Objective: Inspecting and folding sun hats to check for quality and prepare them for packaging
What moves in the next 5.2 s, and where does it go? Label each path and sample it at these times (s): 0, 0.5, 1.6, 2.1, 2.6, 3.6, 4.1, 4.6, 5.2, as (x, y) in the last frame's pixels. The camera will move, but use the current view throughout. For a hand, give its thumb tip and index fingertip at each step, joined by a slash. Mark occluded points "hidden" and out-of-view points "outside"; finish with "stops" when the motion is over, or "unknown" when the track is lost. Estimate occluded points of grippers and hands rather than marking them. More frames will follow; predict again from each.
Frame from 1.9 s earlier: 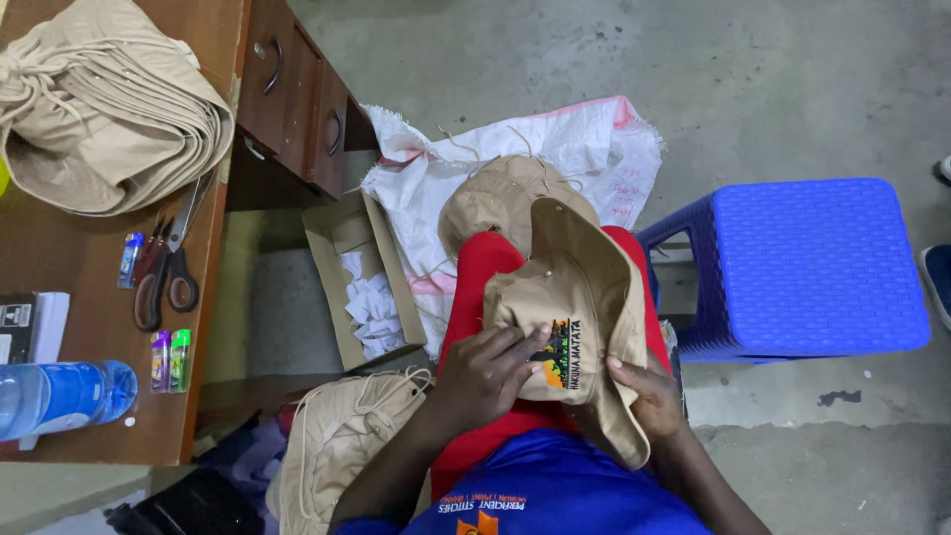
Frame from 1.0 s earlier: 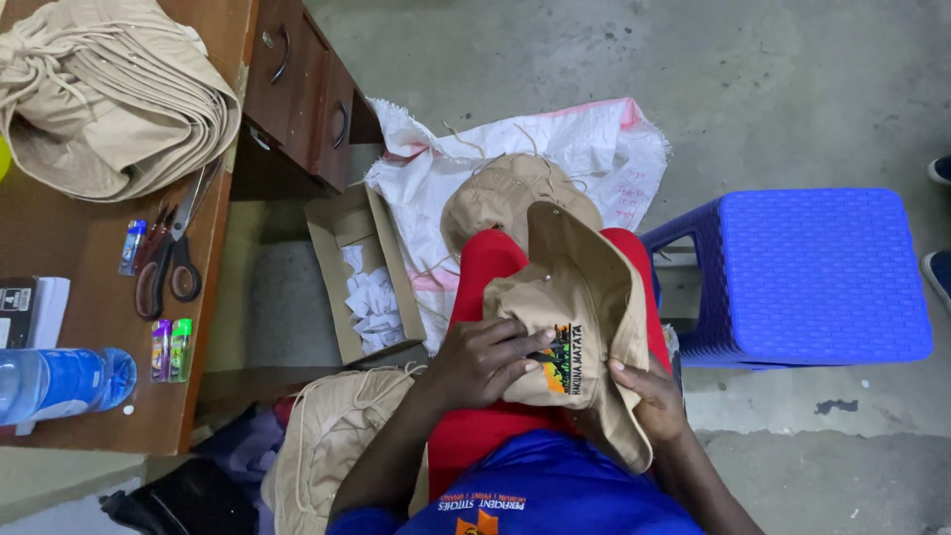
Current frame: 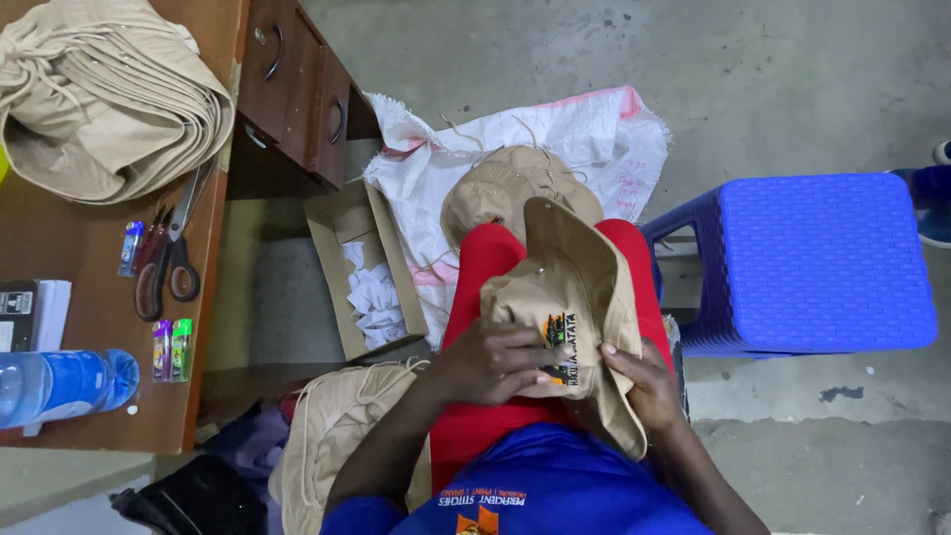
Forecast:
small purple lighter: (547, 370) (537, 357) hidden (536, 354) (536, 350) hidden hidden hidden (548, 357)
left hand: (544, 374)/(563, 353) (530, 363)/(550, 334) (541, 363)/(551, 329) (535, 357)/(548, 332) (535, 360)/(548, 325) (545, 362)/(553, 321) (542, 353)/(556, 328) (542, 354)/(555, 329) (545, 363)/(558, 336)
right hand: (604, 351)/(584, 335) (604, 350)/(584, 336) (603, 357)/(591, 339) (605, 375)/(604, 349) (611, 357)/(607, 339) (612, 358)/(606, 335) (611, 363)/(605, 339) (609, 364)/(603, 341) (613, 351)/(601, 331)

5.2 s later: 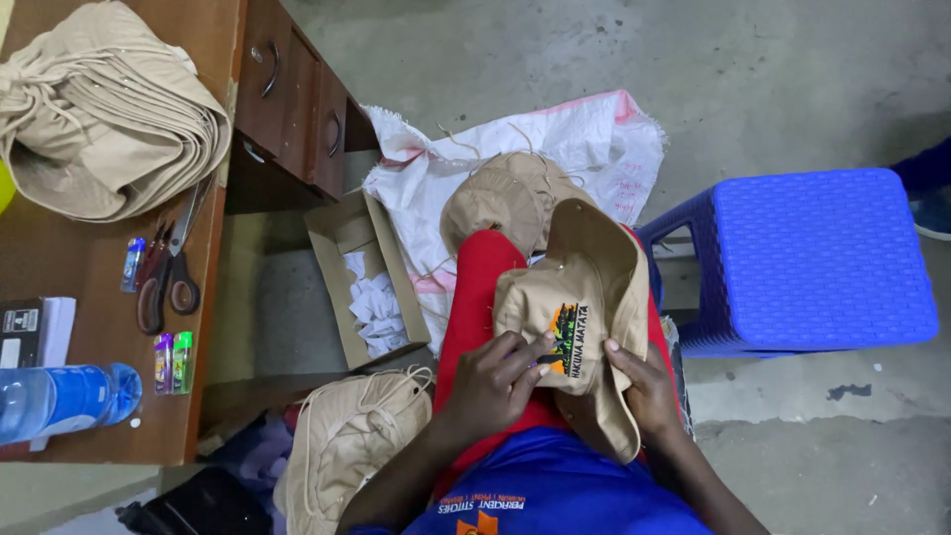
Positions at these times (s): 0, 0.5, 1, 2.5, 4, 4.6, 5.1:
right hand: (609, 351)/(597, 332) (610, 367)/(611, 343) (621, 346)/(611, 342) (610, 342)/(598, 337) (599, 331)/(587, 325) (601, 328)/(590, 325) (610, 324)/(600, 324)

